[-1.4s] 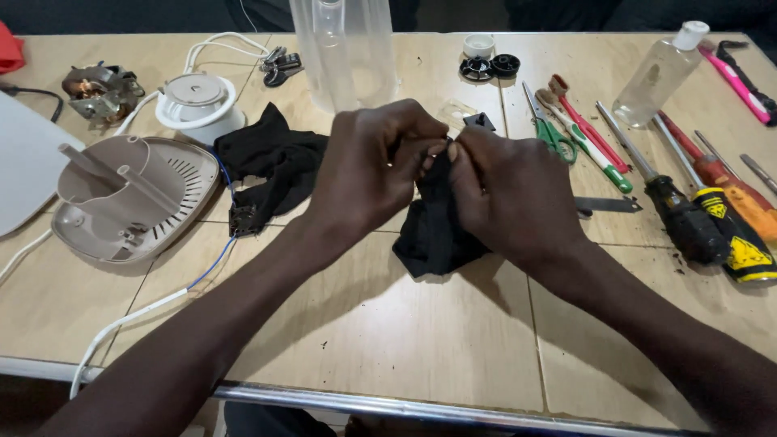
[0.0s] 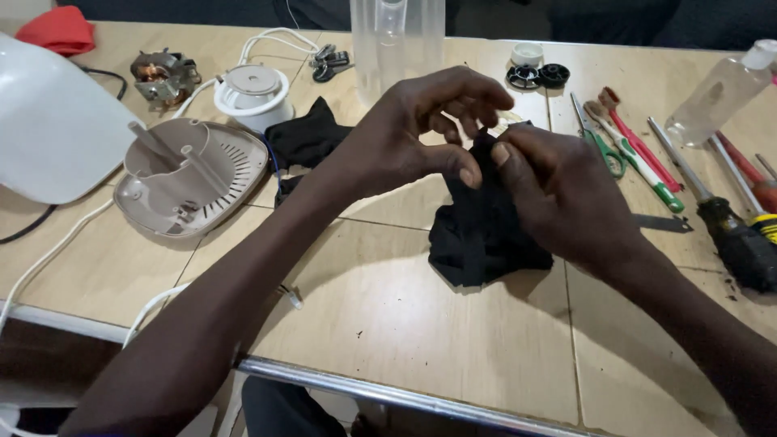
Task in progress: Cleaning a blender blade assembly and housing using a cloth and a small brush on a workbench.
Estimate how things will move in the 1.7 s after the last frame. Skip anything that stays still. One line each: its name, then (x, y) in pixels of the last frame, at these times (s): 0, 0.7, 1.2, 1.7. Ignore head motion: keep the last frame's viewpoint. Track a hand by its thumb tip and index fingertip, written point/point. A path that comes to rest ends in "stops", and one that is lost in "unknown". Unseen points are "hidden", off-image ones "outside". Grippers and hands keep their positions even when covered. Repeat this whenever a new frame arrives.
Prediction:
black cleaning cloth: (483, 225) (489, 230) (498, 218) (496, 218)
small round black plastic part: hidden (485, 159) (469, 103) (470, 108)
left hand: (491, 179)/(507, 109) (492, 157)/(490, 153) (465, 109)/(477, 86) (463, 105)/(486, 103)
right hand: (493, 150)/(498, 178) (494, 160)/(497, 192) (509, 140)/(552, 180) (500, 146)/(540, 187)

